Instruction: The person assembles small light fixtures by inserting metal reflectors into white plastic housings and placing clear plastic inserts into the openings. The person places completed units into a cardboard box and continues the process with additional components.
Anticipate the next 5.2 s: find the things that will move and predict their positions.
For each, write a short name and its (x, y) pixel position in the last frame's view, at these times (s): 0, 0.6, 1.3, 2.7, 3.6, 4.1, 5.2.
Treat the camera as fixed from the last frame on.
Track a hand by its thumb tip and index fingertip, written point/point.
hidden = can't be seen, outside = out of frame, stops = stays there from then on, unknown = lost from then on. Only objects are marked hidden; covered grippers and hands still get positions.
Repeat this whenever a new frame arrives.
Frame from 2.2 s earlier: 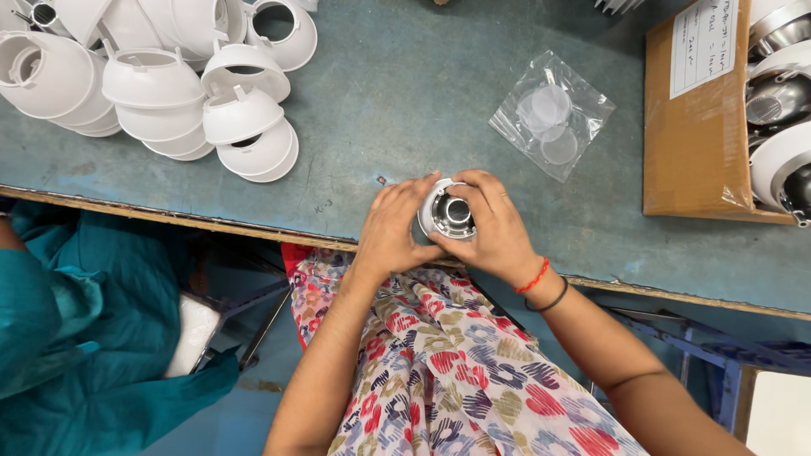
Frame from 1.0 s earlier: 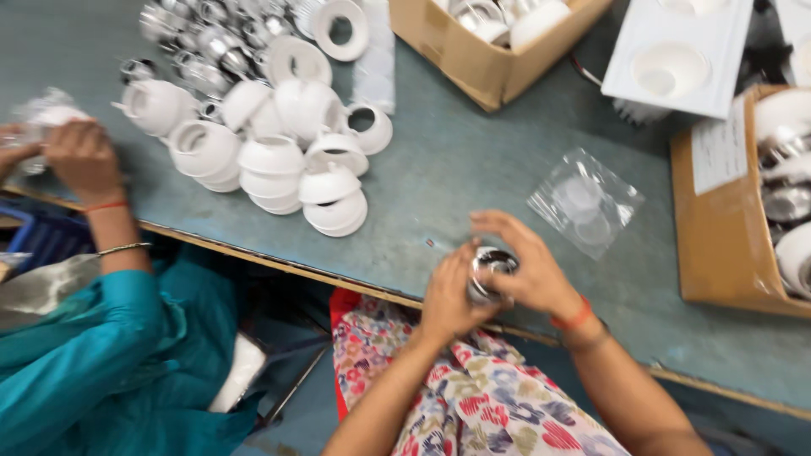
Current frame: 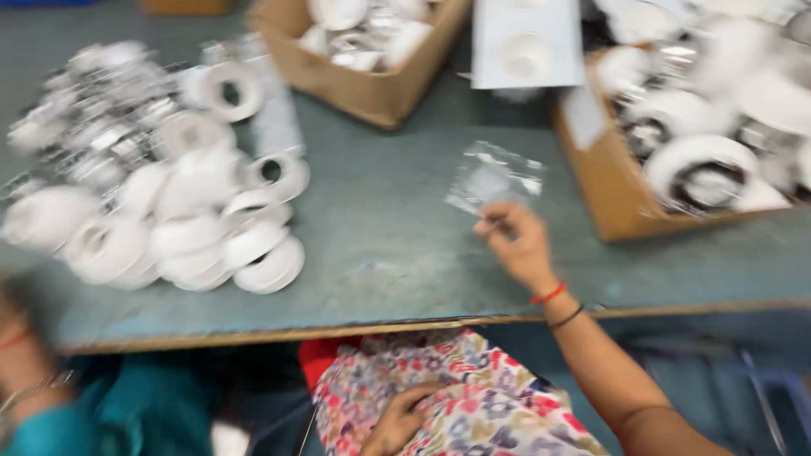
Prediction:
white plastic housing: hidden hidden hidden (241, 216) (241, 216) (241, 216) (205, 209)
left hand: (436, 411)/(445, 389) (378, 398)/(383, 385) (388, 386)/(387, 375) (468, 414)/(457, 372) (498, 394)/(496, 365) (504, 367)/(493, 331) (255, 214)/(209, 196)
right hand: (480, 226)/(484, 212) (428, 420)/(413, 384) (545, 382)/(544, 379) (459, 310)/(469, 311) (470, 310)/(478, 307) (419, 236)/(421, 234) (378, 251)/(384, 242)

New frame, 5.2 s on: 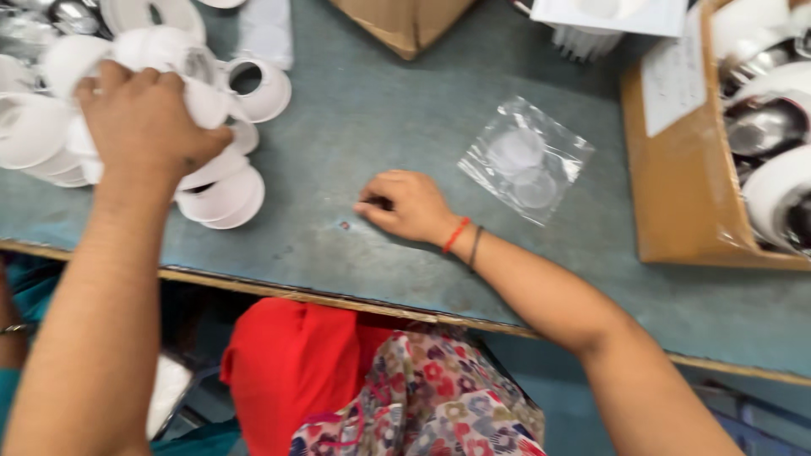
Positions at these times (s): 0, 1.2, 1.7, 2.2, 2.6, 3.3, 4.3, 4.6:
white plastic housing: (158, 114) (384, 220) (375, 227) (376, 227) (384, 224) (362, 211) stops
white plastic housing: hidden (224, 112) (320, 108) (415, 159) stops
white plastic housing: hidden (210, 104) (322, 75) (459, 152) (447, 221) (455, 220) (472, 219) (477, 219)
clear plastic bag of discs: (526, 160) (526, 160) (526, 160) (526, 160) (526, 160) (521, 145) (498, 175) (498, 175)
left hand: (223, 134)/(167, 99) (391, 241)/(394, 228) (384, 243)/(388, 232) (389, 254)/(383, 237) (392, 253)/(391, 238) (409, 225)/(415, 209) (486, 234)/(486, 221) (492, 206)/(486, 203)
right hand: (359, 209)/(368, 200) (228, 184)/(204, 120) (330, 151)/(333, 100) (471, 183)/(458, 157) (459, 248)/(445, 232) (540, 150)/(555, 130) unknown

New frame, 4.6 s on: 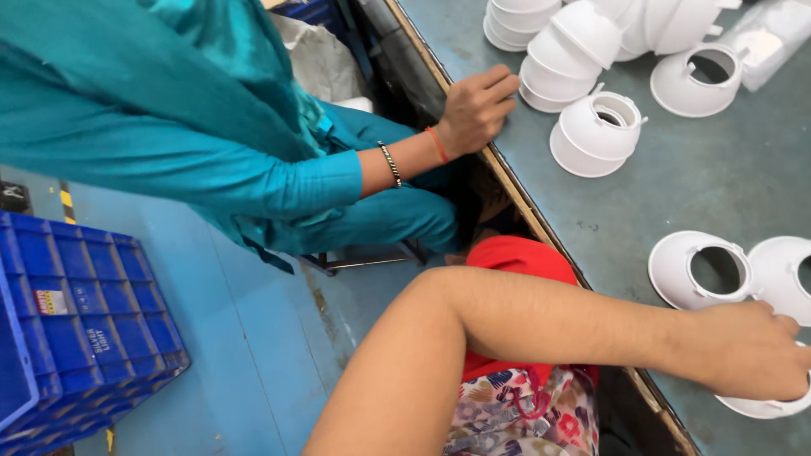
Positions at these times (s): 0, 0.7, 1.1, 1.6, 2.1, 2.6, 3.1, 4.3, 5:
white plastic housing: (767, 384) (772, 372) (772, 372) (750, 370) (742, 371) (754, 375) (752, 376) (754, 378) (769, 381)
translucent plastic disc: hidden hidden hidden outside (750, 371) (758, 376) (757, 375) (759, 379) (754, 374)
left hand: (766, 380)/(761, 370) (771, 390)/outside outside (721, 373)/(761, 328) (692, 369)/(753, 331) (697, 373)/(757, 329) (696, 373)/(756, 330) (696, 368)/(756, 331) (718, 374)/(792, 354)

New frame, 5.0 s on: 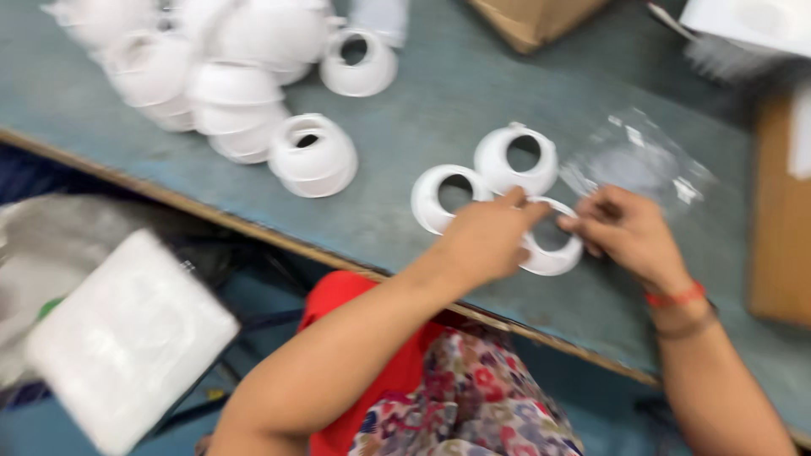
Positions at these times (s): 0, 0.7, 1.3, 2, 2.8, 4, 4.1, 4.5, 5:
white plastic housing: (547, 237) (539, 242) (540, 242) (540, 243) (546, 241) (546, 242) (545, 242) (567, 201) (567, 201)
translucent plastic disc: (551, 231) (548, 236) (550, 236) (550, 237) (553, 235) (554, 237) (555, 239) (585, 195) (585, 195)
left hand: (522, 256)/(545, 209) (533, 226)/(523, 208) (533, 227)/(525, 206) (534, 228)/(526, 207) (534, 233)/(528, 205) (540, 227)/(527, 203) (543, 226)/(530, 202) (501, 207)/(481, 195) (547, 248)/(538, 211)
right hand: (566, 223)/(579, 219) (568, 231)/(569, 223) (579, 231)/(566, 215) (582, 225)/(567, 219) (556, 244)/(566, 216) (556, 219)/(573, 218) (555, 218)/(569, 219) (719, 138)/(711, 143) (625, 192)/(652, 165)

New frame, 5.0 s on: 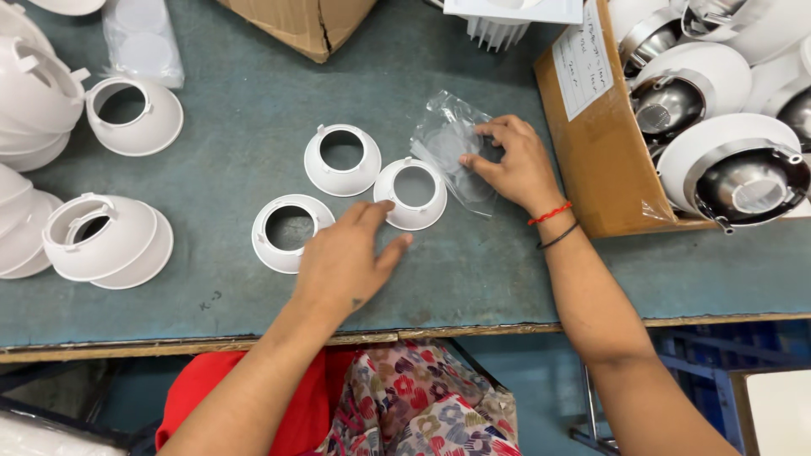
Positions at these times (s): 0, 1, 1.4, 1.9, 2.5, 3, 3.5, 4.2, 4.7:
white plastic housing: (291, 233) (359, 244) (348, 240) (364, 261) (364, 261) (365, 265) (386, 243) (386, 240) (390, 236)
translucent plastic disc: hidden (467, 143) (401, 225) (391, 228) (381, 259) (383, 258) (404, 220) (412, 215) (401, 217)
left hand: (406, 241)/(389, 208) (341, 256)/(337, 225) (331, 242)/(320, 233) (328, 229)/(316, 213) (331, 232)/(332, 228) (344, 237)/(341, 234) (391, 218)/(377, 202) (396, 223)/(372, 208) (416, 227)/(394, 186)
right hand: (464, 162)/(477, 131) (492, 140)/(494, 130) (426, 236)/(421, 227) (429, 249)/(415, 245) (414, 266)/(416, 263) (422, 258)/(415, 255) unknown

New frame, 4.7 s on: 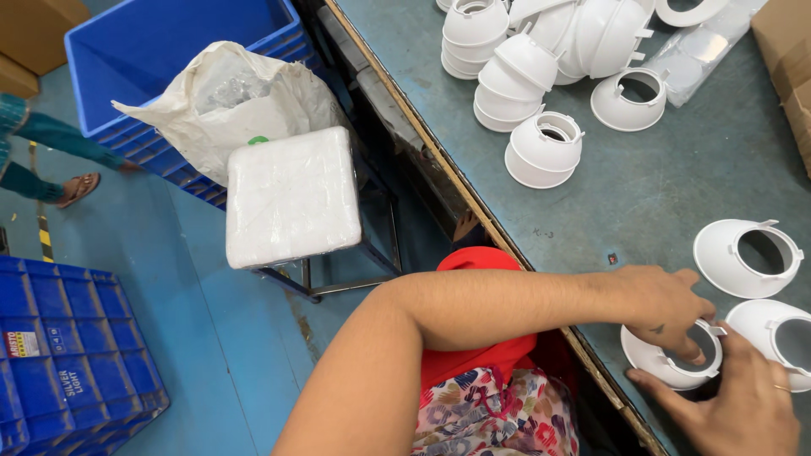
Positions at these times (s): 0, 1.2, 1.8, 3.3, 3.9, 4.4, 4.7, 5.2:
white plastic housing: (672, 348) (707, 320) (685, 325) (681, 254) stops
white plastic housing: (746, 258) (746, 258) (746, 258) (727, 261) (669, 455) (651, 347) (604, 331) (571, 293)
translucent plastic disc: (689, 347) (709, 335) (694, 332) (697, 251) stops
translucent plastic disc: hidden hidden hidden hidden hidden hidden outside (724, 320)
left hand: (698, 370)/(709, 320) (738, 332)/(747, 292) (694, 348)/(721, 297) (674, 276)/(712, 255) outside/(621, 408) (601, 368)/(613, 334) (565, 332)/(579, 306) (578, 265)/(578, 251)
right hand: (645, 380)/(725, 332) (741, 329)/(751, 302) (702, 364)/(725, 309) (807, 361)/outside outside outside outside (741, 329)/(751, 299)

